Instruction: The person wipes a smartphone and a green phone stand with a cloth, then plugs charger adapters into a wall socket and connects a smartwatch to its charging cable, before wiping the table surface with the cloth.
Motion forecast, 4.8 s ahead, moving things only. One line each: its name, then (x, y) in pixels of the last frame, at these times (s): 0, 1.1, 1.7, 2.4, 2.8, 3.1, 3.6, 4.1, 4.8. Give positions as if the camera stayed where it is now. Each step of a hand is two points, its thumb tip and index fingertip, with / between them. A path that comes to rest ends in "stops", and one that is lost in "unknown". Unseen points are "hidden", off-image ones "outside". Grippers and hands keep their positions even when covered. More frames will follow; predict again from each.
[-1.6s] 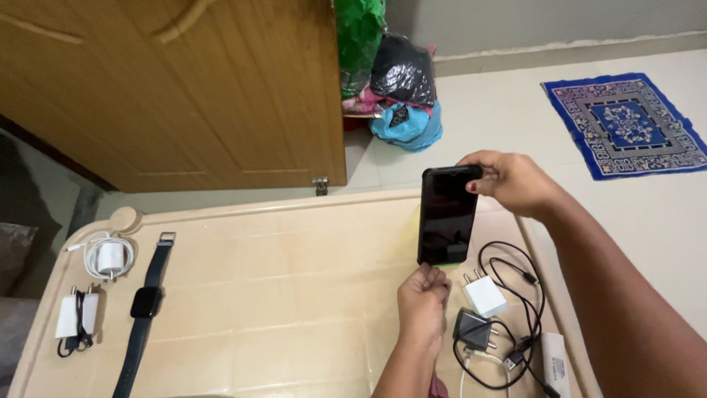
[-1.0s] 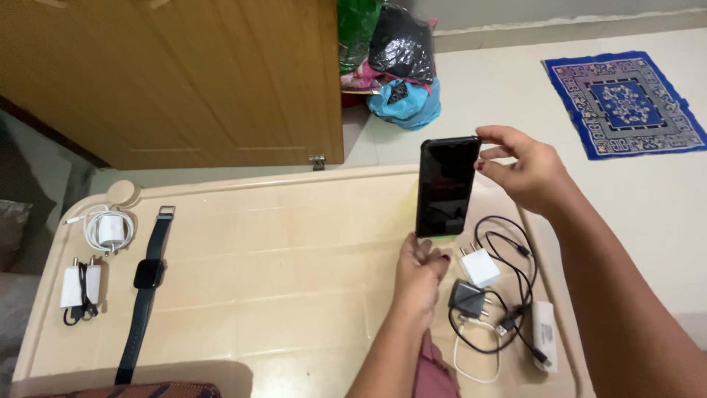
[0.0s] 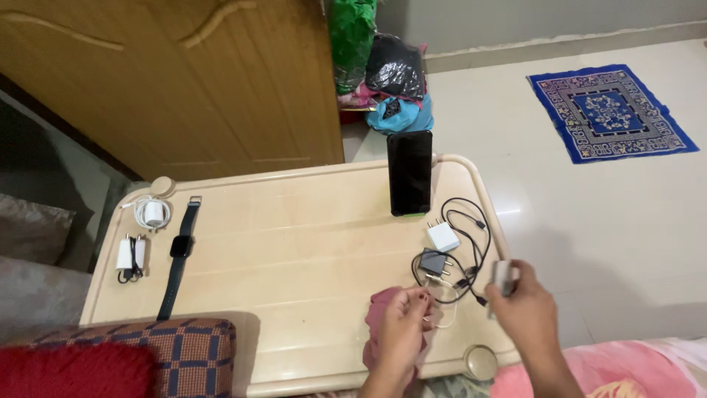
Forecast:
white power bank: (500, 285) outside (241, 392) (261, 301) (265, 289) (258, 288) (258, 290) (272, 284) (265, 274)
pink cloth: (384, 323) (368, 316) (354, 285) (264, 231) (223, 191) (205, 200) (252, 256) (253, 198) (292, 176)
left hand: (423, 297)/(427, 288) (292, 384)/(317, 368) (215, 378)/(244, 351) (256, 309)/(255, 283) (269, 297)/(269, 264) (270, 305)/(277, 266) (275, 309)/(273, 272) (282, 291)/(281, 265) (275, 289)/(268, 267)
right hand: (483, 288)/(502, 268) (377, 336)/(378, 297) (355, 295)/(354, 278) (294, 251)/(277, 242) (242, 212)/(222, 202) (228, 218)/(204, 209) (279, 262)/(273, 256) (278, 217)/(257, 199) (306, 197)/(291, 176)

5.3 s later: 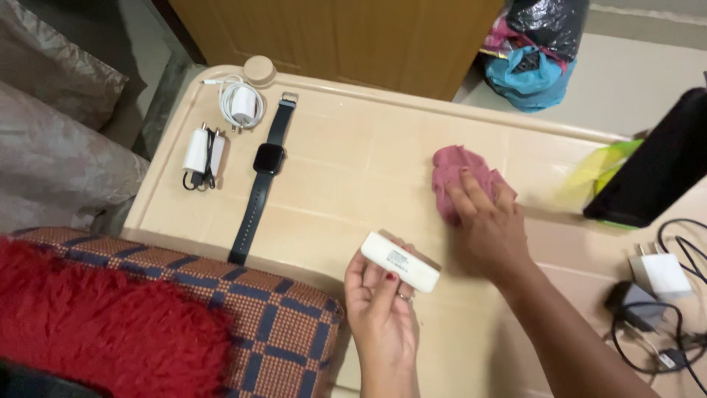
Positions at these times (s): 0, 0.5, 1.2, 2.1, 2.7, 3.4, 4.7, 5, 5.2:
white power bank: (400, 262) (406, 280) (397, 237) (370, 248) stops
pink cloth: (462, 182) (467, 209) (471, 211) (431, 214) (453, 184) (517, 156) (461, 146) (344, 135) (338, 147)
left hand: (394, 274)/(372, 246) (391, 268)/(362, 229) (400, 251)/(387, 224) (407, 273)/(375, 236) (409, 273)/(365, 236) (410, 276)/(362, 238) (410, 278)/(365, 238) (403, 272)/(370, 247) (381, 264)/(375, 256)
right hand: (467, 224)/(453, 186) (471, 244)/(453, 210) (471, 248)/(456, 214) (441, 250)/(434, 223) (458, 225)/(442, 199) (486, 189)/(493, 159) (452, 180)/(448, 160) (369, 167)/(338, 146) (346, 183)/(327, 171)

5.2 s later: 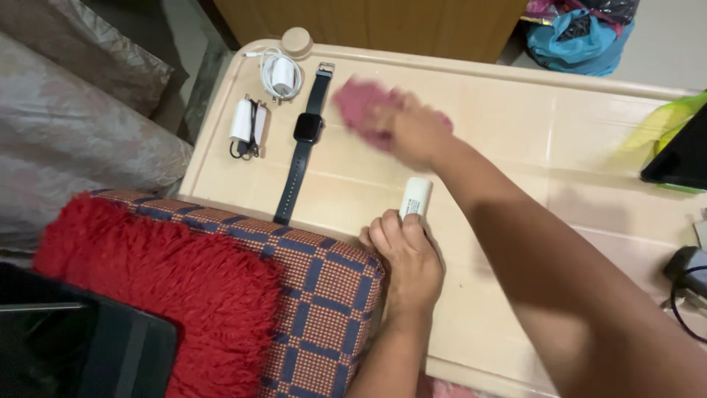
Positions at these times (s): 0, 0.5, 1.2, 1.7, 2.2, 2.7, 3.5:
pink cloth: (373, 111) (452, 128) (527, 198) (449, 114) (589, 130) (570, 201) (484, 272)
left hand: (418, 226)/(412, 216) (415, 225)/(402, 218) stops
right hand: (382, 148)/(362, 135) (467, 163)/(440, 150) (554, 207)/(545, 191) (455, 152)/(443, 136) (549, 135)/(571, 114) (534, 214)/(557, 192) (481, 327)/(457, 287)

